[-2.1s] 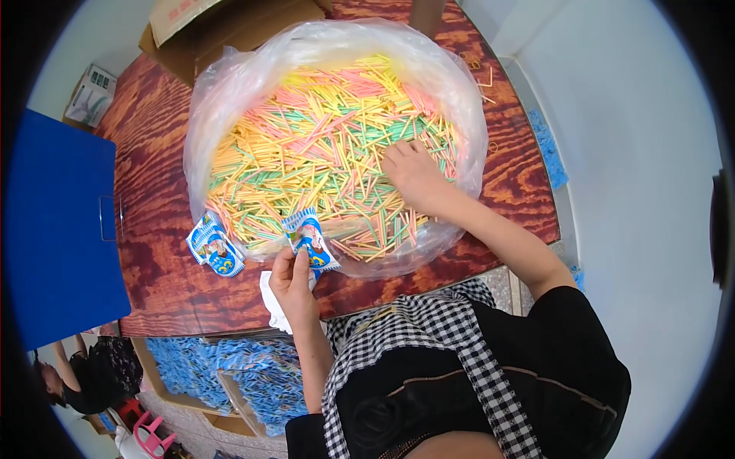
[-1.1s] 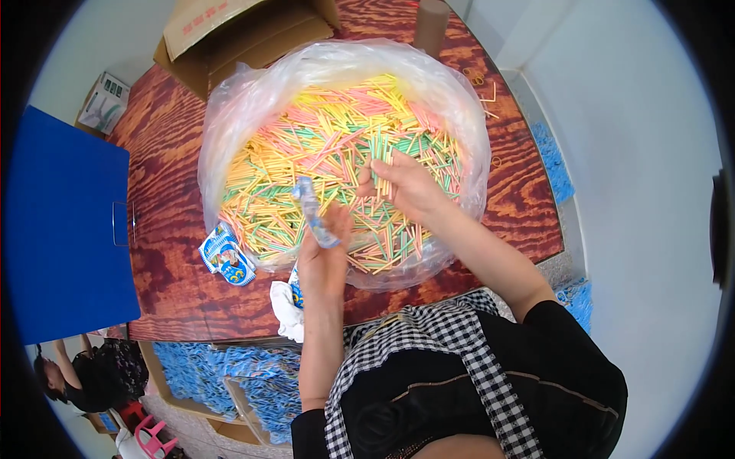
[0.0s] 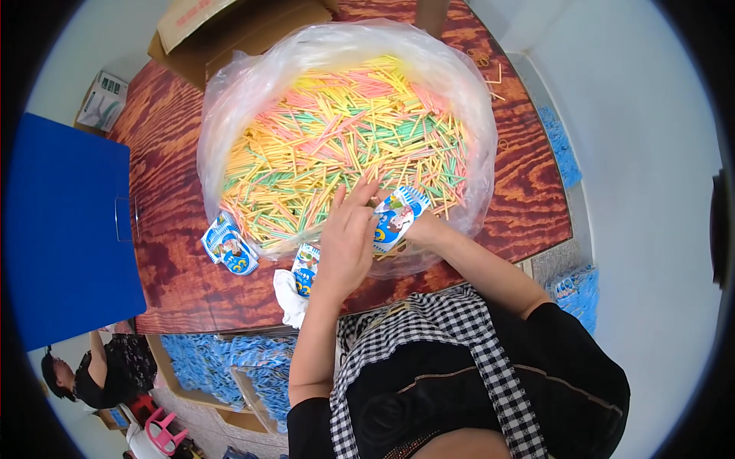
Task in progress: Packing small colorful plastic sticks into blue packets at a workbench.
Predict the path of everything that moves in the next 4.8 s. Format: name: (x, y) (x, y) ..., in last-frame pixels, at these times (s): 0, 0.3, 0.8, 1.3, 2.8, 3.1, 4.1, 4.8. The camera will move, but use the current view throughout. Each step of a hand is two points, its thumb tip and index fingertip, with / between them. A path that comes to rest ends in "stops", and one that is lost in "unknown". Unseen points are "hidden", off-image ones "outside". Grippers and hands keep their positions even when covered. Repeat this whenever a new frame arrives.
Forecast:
blue printed packet: (396, 217) (349, 227) (338, 231) (294, 236) (291, 244) (292, 245) (360, 246) (350, 248)
bunch of green and yellow sticks: (370, 181) (372, 189) (374, 204) (377, 213) (373, 229) (374, 231) (366, 200) (352, 220)
left hand: (375, 217)/(374, 214) (337, 228)/(344, 220) (340, 237)/(355, 234) (295, 253)/(301, 249) (288, 258)/(295, 253) (289, 259)/(296, 252) (348, 249)/(354, 245) (341, 251)/(343, 241)
right hand: (364, 221)/(354, 200) (366, 214)/(355, 205) (367, 213)/(358, 209) (367, 222)/(361, 224) (362, 238)/(356, 238) (363, 239)/(355, 239) (357, 190)/(338, 197) (345, 221)/(322, 212)

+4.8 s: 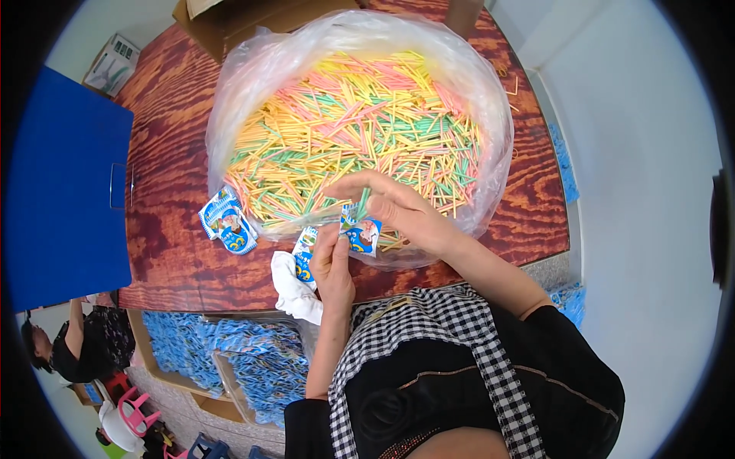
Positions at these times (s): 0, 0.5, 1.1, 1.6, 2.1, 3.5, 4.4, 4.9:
blue printed packet: (361, 234) (346, 234) (321, 246) (224, 220) (237, 237) stops
blue printed packet: (303, 256) (303, 256) (303, 256) (303, 256) (311, 253) (380, 235) (352, 229) (390, 186)
bunch of green sticks: hidden hidden hidden hidden hidden (430, 125) (418, 129) (406, 189)
left hand: (346, 238)/(349, 229) (337, 243)/(334, 226) (305, 249)/(310, 247) (208, 219)/(203, 226) (302, 263)/(287, 251) (356, 243)/(355, 245) (334, 237)/(337, 234) (367, 194)/(371, 192)
right hand: (362, 204)/(338, 193) (360, 228)/(342, 215) (351, 250)/(332, 231) (356, 252)/(353, 243) (310, 248)/(319, 234) (407, 179)/(408, 178) (420, 142)/(419, 136) (397, 200)/(387, 198)

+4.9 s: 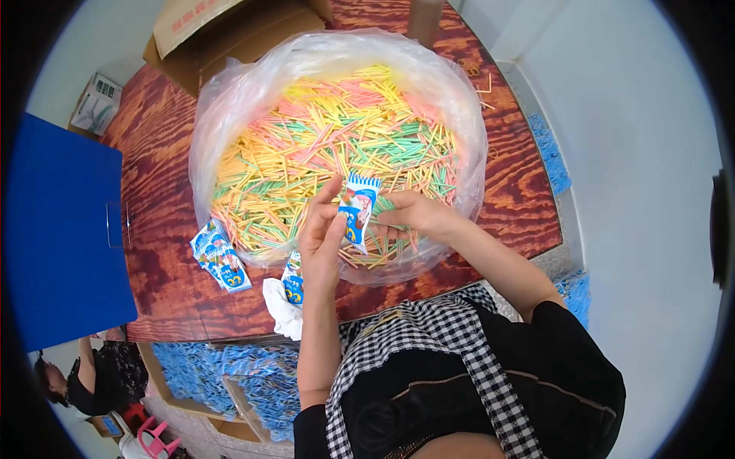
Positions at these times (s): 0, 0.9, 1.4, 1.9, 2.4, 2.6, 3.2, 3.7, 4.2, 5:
blue printed packet: (357, 212) (400, 222) (410, 238) (320, 226) (364, 260) (352, 261) (308, 248) (315, 248) stops
bunch of green sticks: (384, 207) hidden hidden (392, 217) (396, 208) (385, 216) (388, 236) (385, 245) stops
left hand: (344, 217)/(347, 214) (379, 219)/(381, 221) (384, 237)/(385, 234) (310, 240)/(316, 235) (348, 258)/(361, 252) (344, 252)/(371, 235) (302, 258)/(304, 253) (309, 262)/(312, 254) (304, 259)/(307, 250) (304, 261)/(305, 255)
right hand: (377, 217)/(368, 216) (382, 227)/(372, 218) (387, 227)/(373, 218) (380, 223)/(376, 231) (380, 219)/(373, 222) (375, 221)/(371, 224) (372, 241)/(369, 240) (371, 251)/(366, 248) (370, 257)/(363, 250) (370, 254)/(364, 254)

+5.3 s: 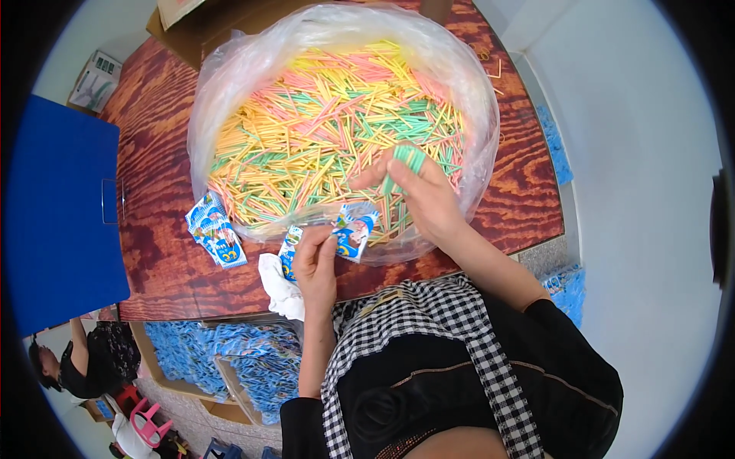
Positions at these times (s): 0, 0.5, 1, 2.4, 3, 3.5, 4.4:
blue printed packet: (354, 231) (365, 230) (358, 229) (355, 231) (224, 240) (222, 246) (222, 246)
bunch of green sticks: (403, 166) (374, 178) (371, 183) hidden hidden hidden hidden
left hand: (330, 238)/(333, 234) (345, 231)/(350, 225) (344, 231)/(346, 226) (342, 226)/(343, 217) (215, 244)/(213, 245) (263, 257)/(248, 250) (282, 248)/(270, 247)
right hand: (385, 172)/(371, 177) (375, 155)/(354, 164) (364, 171)/(347, 179) (360, 214)/(343, 202) (378, 196)/(378, 205) (399, 186)/(400, 190) (385, 204)/(384, 197)

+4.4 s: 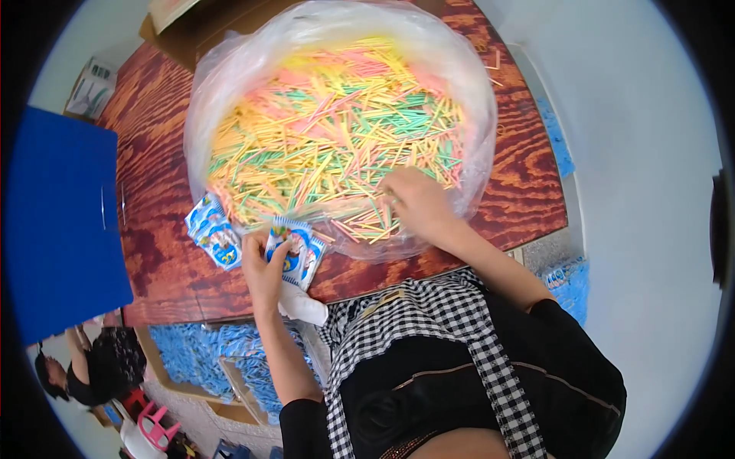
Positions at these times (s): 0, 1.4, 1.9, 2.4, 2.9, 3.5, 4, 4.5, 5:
blue printed packet: (289, 247) (292, 262) (316, 258) (354, 234) (337, 232) (325, 219) (345, 205) (352, 231) (300, 259)
bunch of green sticks: hidden hidden (407, 120) (400, 119) (394, 138) (391, 171) (404, 206) (401, 201) (381, 229)
left hand: (284, 246)/(272, 245) (276, 273)/(256, 261) (312, 257)/(312, 260) (337, 238)/(335, 236) (324, 237)/(325, 234) (319, 221)/(322, 214) (345, 203)/(363, 189) (344, 232)/(364, 230) (289, 267)/(303, 254)
right hand: (386, 199)/(385, 192) (308, 243)/(300, 229) (328, 235)/(338, 232) (417, 130)/(412, 115) (398, 152)/(393, 133) (379, 162)/(371, 169) (393, 195)/(377, 194) (382, 207)/(375, 205) (367, 231)/(359, 235)

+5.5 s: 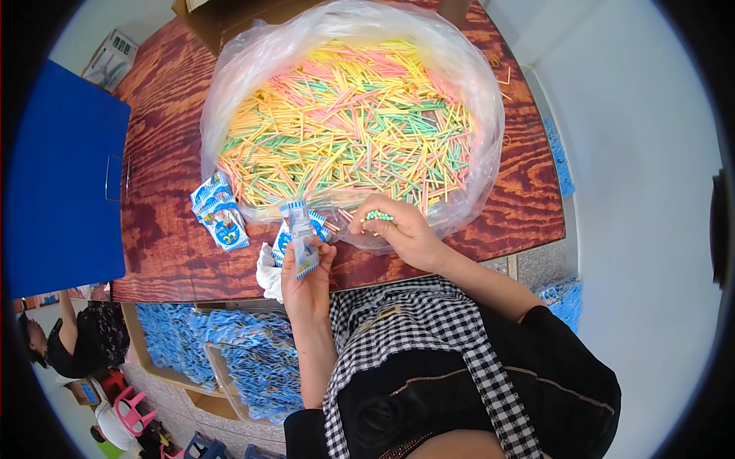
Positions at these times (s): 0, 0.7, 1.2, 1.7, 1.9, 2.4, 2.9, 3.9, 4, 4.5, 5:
blue printed packet: (302, 239) (297, 234) (326, 252) (332, 248) (339, 243) (340, 240) (340, 243) (334, 245) stops
bunch of green sticks: (379, 216) (374, 216) (377, 212) (392, 188) (400, 184) (399, 191) (384, 203) (385, 214) (385, 215) (384, 217) (382, 220)
left hand: (291, 249)/(303, 238) (286, 243)/(299, 233) (311, 258)/(313, 249) (317, 254)/(318, 243) (323, 249)/(325, 239) (324, 246)/(327, 236) (323, 249)/(326, 240) (317, 251)/(320, 242) stops
right hand: (368, 224)/(359, 227) (363, 226)/(354, 225) (367, 223)/(358, 222) (377, 199)/(369, 198) (384, 192)/(376, 191) (382, 203)/(375, 202) (370, 218)/(365, 219) unknown

